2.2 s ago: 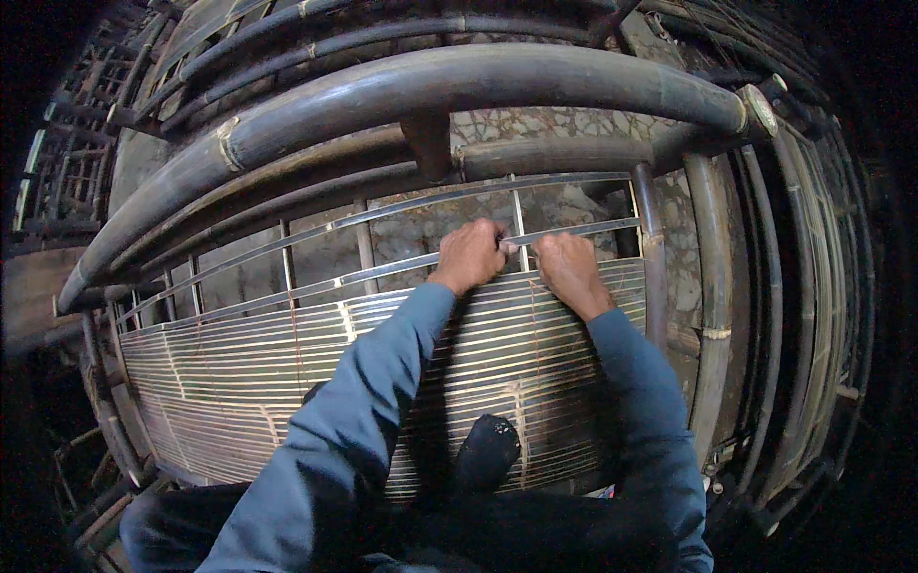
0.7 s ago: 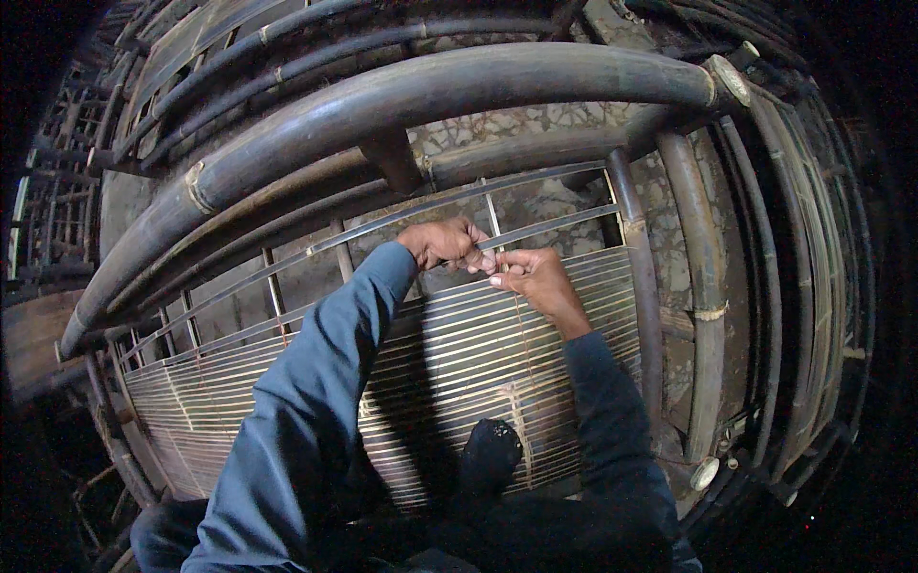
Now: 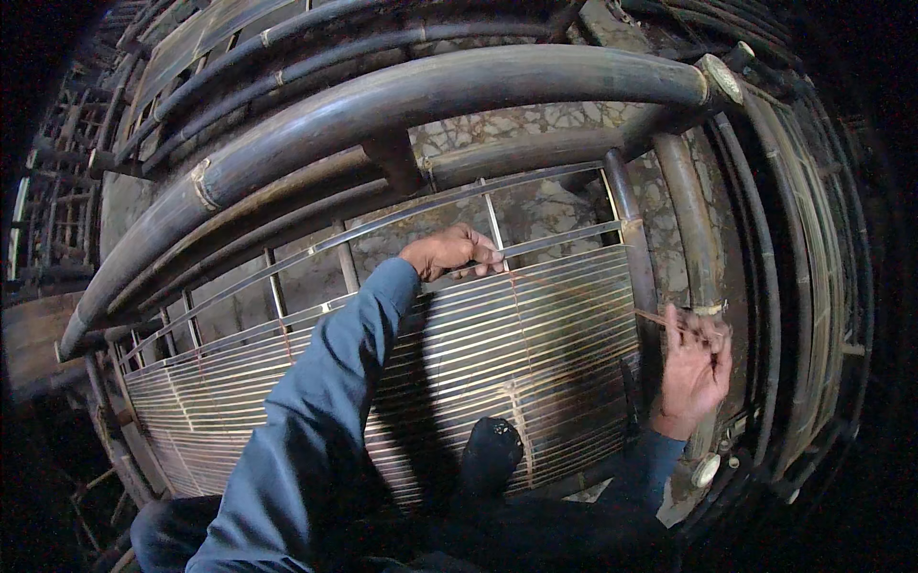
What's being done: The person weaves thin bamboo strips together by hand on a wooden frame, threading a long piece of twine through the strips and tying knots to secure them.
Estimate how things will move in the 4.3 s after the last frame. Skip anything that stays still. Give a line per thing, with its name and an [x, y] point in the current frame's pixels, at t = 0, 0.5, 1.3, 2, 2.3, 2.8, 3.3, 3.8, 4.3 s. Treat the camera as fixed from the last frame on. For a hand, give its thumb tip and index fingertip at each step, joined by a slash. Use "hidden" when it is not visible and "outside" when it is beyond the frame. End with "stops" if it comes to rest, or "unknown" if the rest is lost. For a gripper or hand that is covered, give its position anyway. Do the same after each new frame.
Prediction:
long thin bamboo strip: [528, 246] [386, 296] [387, 297] [387, 297] [387, 297] [387, 297] hidden hidden hidden
long thin bamboo strip: [359, 231] [359, 231] [359, 231] [359, 231] [359, 231] [359, 231] [375, 290] [370, 293] [368, 292]
reddish twine: [581, 291] [603, 356] [521, 278] [520, 275] [585, 283] [603, 346] [603, 333] [529, 268] [512, 269]
left hand: [499, 260]/[500, 264] [491, 261]/[488, 265] [489, 253]/[487, 242] [495, 255]/[492, 254] [497, 259]/[499, 257] [480, 235]/[462, 191] [492, 277]/[476, 266] [497, 255]/[480, 263] [484, 244]/[477, 243]
right hand: [724, 343]/[713, 343] [747, 430]/[733, 444] [516, 236]/[521, 235] [524, 266]/[527, 264] [717, 325]/[705, 329] [718, 392]/[701, 404] [721, 357]/[704, 363] [585, 281]/[577, 250] [519, 230]/[521, 226]

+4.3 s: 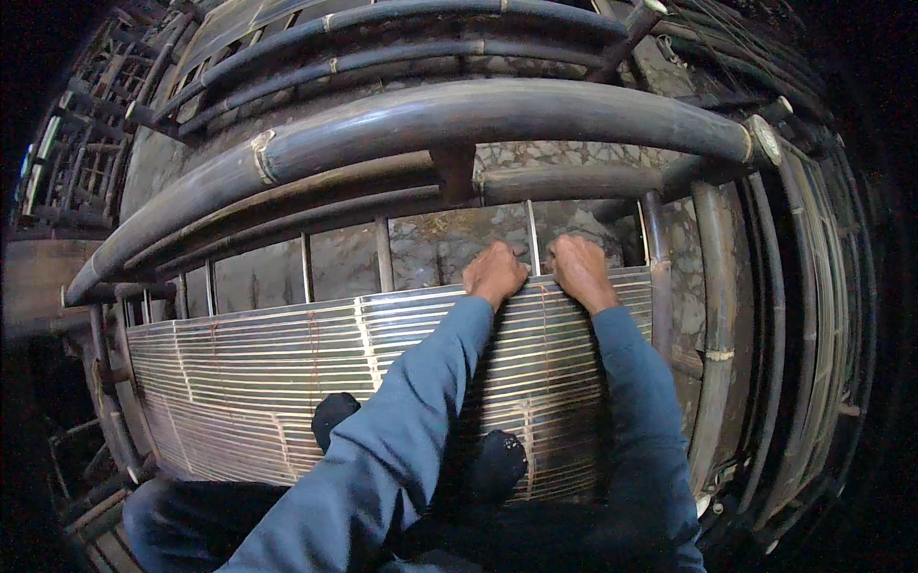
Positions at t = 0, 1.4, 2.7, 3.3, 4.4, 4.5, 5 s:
long thin bamboo strip: [402, 294] [410, 292] [353, 296] hidden hidden hidden hidden
reddish twine: [545, 294] [599, 364] [543, 304] stops
reddish twine: [314, 329] [314, 329] [329, 320] [334, 331] [340, 328] [335, 306] [357, 355]
left hand: [524, 266]/[516, 263] [529, 277]/[531, 269] [340, 333]/[338, 339] [288, 329]/[299, 301] [325, 292]/[326, 288] [325, 289]/[328, 288] [341, 336]/[342, 317]
right hand: [559, 257]/[560, 253] [679, 444]/[666, 458] [410, 331]/[417, 325] [388, 348]/[389, 356] [348, 369]/[349, 352] [336, 322]/[336, 304] [377, 368]/[394, 323]

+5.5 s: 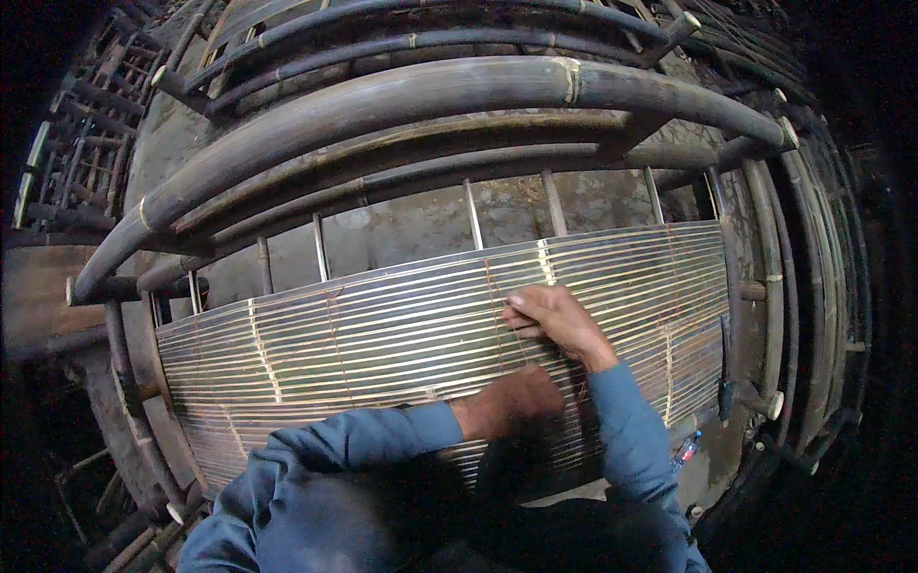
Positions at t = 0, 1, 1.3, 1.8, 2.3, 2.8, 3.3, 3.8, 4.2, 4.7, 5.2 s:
reddish twine: [509, 322] [491, 276] [488, 281] [485, 270] [478, 266] [544, 281] [490, 271] stops
reddish twine: [333, 304] [333, 304] [333, 304] [333, 304] [333, 304] [333, 304] [333, 304] [336, 300] [339, 339] [358, 337] [335, 296]
left hand: [541, 414]/[550, 408] [466, 245]/[464, 233] [466, 250]/[467, 247] [456, 229]/[459, 230] [452, 223]/[457, 224] [464, 253]/[453, 228] [333, 309]/[320, 306] [342, 313]/[333, 315] [392, 397]/[391, 398] [381, 341]/[376, 336] [335, 265]/[343, 253]
right hand: [530, 297]/[524, 301] [513, 227]/[514, 222] [492, 238]/[494, 234] [487, 241]/[478, 220] [477, 251]/[471, 233] [644, 306]/[633, 306] [581, 382]/[580, 386] [576, 413]/[581, 399] [371, 319]/[360, 324] [404, 363]/[394, 367] [364, 244]/[374, 248]

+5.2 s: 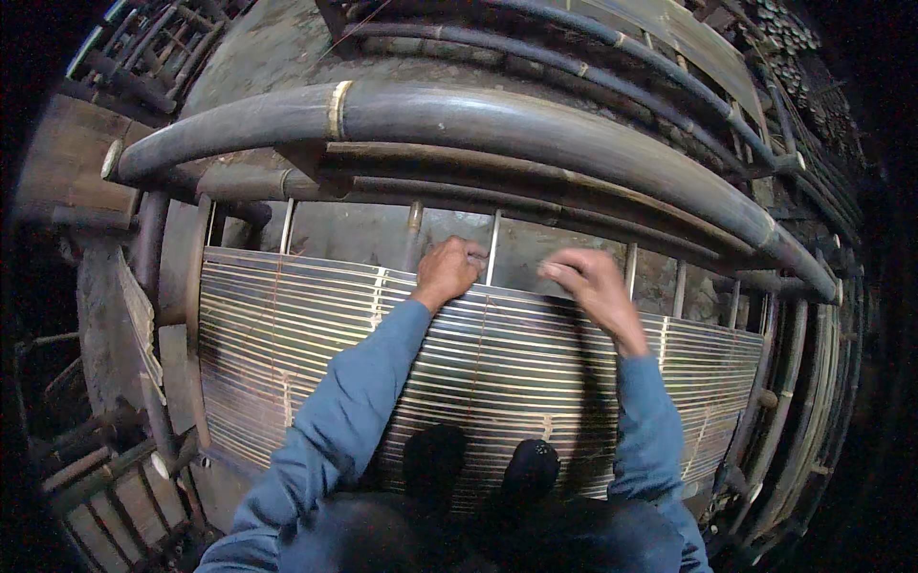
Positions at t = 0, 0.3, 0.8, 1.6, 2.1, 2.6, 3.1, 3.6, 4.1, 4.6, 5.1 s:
reddish twine: [485, 301] [484, 306] [491, 291] [503, 355] hidden hidden hidden hidden hidden hidden hidden
left hand: [473, 263]/[481, 253] [476, 267]/[480, 258] [478, 274]/[481, 270] [512, 357]/[512, 340] [286, 291]/[277, 285] [331, 345]/[332, 346] [281, 251]/[279, 252] [280, 253]/[278, 251] [279, 253]/[279, 250] [269, 259]/[266, 252] [287, 296]/[285, 296]
right hand: [555, 270]/[555, 274] [494, 270]/[490, 255] [496, 288]/[495, 255] [534, 407]/[526, 398] [448, 376]/[440, 358] [300, 274]/[299, 291] [312, 273]/[308, 284] [300, 239]/[321, 248] [295, 244]/[297, 252] [286, 254]/[285, 261] [296, 248]/[295, 256]

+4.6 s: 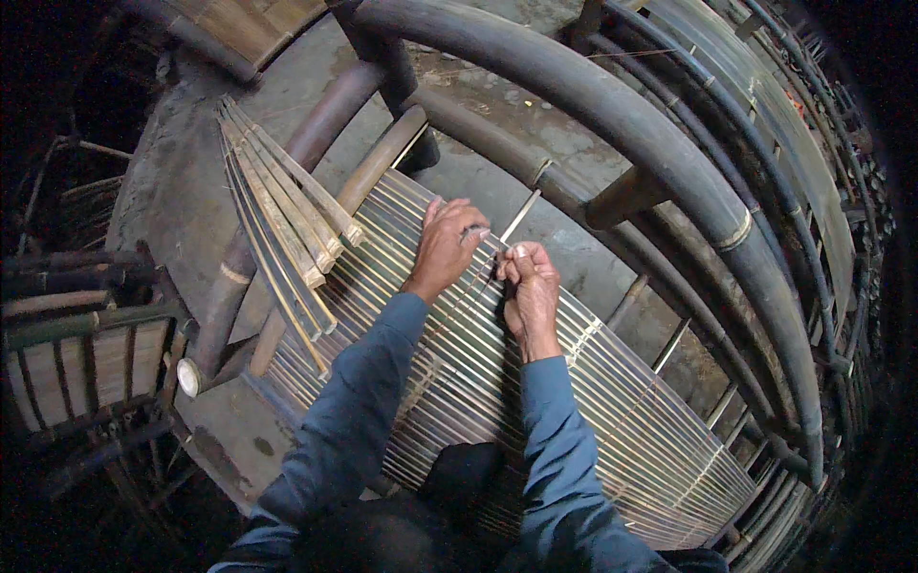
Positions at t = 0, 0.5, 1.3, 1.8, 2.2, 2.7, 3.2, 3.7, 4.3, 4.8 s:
long thin bamboo strip: [280, 304] [280, 304] [280, 304] [280, 304] [280, 304] [277, 273] [303, 188] [368, 304] [517, 347] [544, 356]
bundle of bamboo strips: [291, 193] [291, 193] [291, 193] [291, 193] [291, 193] [285, 187] [320, 140] stops
reddish twine: [488, 261] [502, 269] [507, 279] [491, 272] stops
left hand: [481, 232]/[480, 223] [488, 284]/[485, 283] [503, 272]/[516, 266] [500, 313]/[509, 291] [350, 373]/[352, 364] [278, 225]/[299, 216] [321, 161]/[336, 156] [402, 265]/[430, 260] [411, 296]/[415, 306] [560, 345]/[562, 347]
right hand: [513, 245]/[507, 251] [533, 248]/[523, 254] [513, 348]/[501, 355] [509, 360]/[496, 363] [423, 408]/[422, 376] [387, 412]/[375, 394] [400, 406]/[389, 391] [478, 356]/[476, 328] [747, 441]/[738, 432] [703, 397]/[693, 389]

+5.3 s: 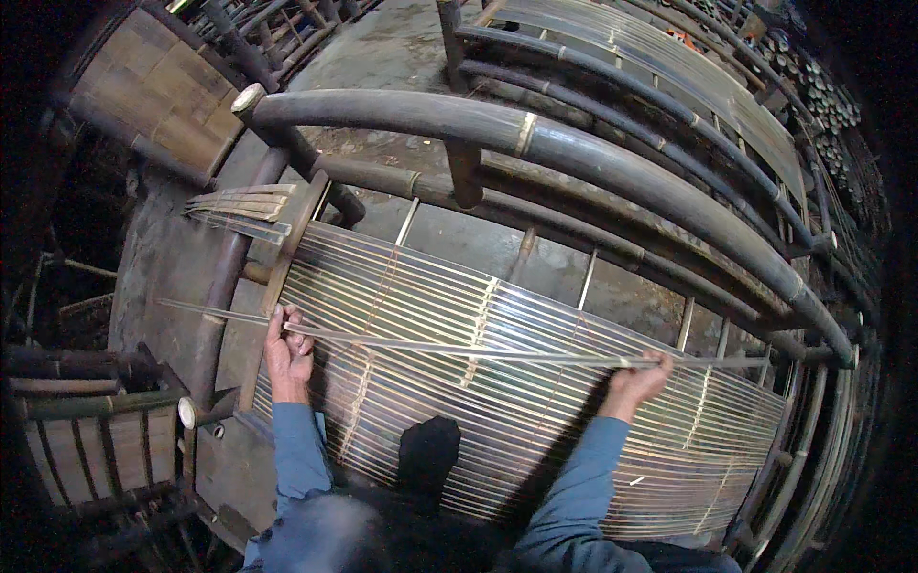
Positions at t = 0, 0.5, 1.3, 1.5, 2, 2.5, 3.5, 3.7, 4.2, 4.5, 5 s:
long thin bamboo strip: [459, 350] [507, 343] [522, 288] [529, 285] [518, 277] [511, 284] [602, 313] stops
left hand: [277, 308]/[289, 308] [445, 319]/[458, 320] [372, 228]/[378, 237] [376, 225]/[379, 236] [366, 226]/[369, 241] [391, 266]/[383, 267] [477, 269]/[454, 265] [471, 264]/[445, 262] stops
right hand: [668, 353]/[656, 355] [703, 368]/[697, 367] [712, 352]/[701, 347] [715, 351]/[703, 346] [697, 329]/[686, 328] [683, 337]/[674, 351] [666, 329]/[660, 344] [666, 331]/[660, 346] [673, 338]/[667, 347] stops

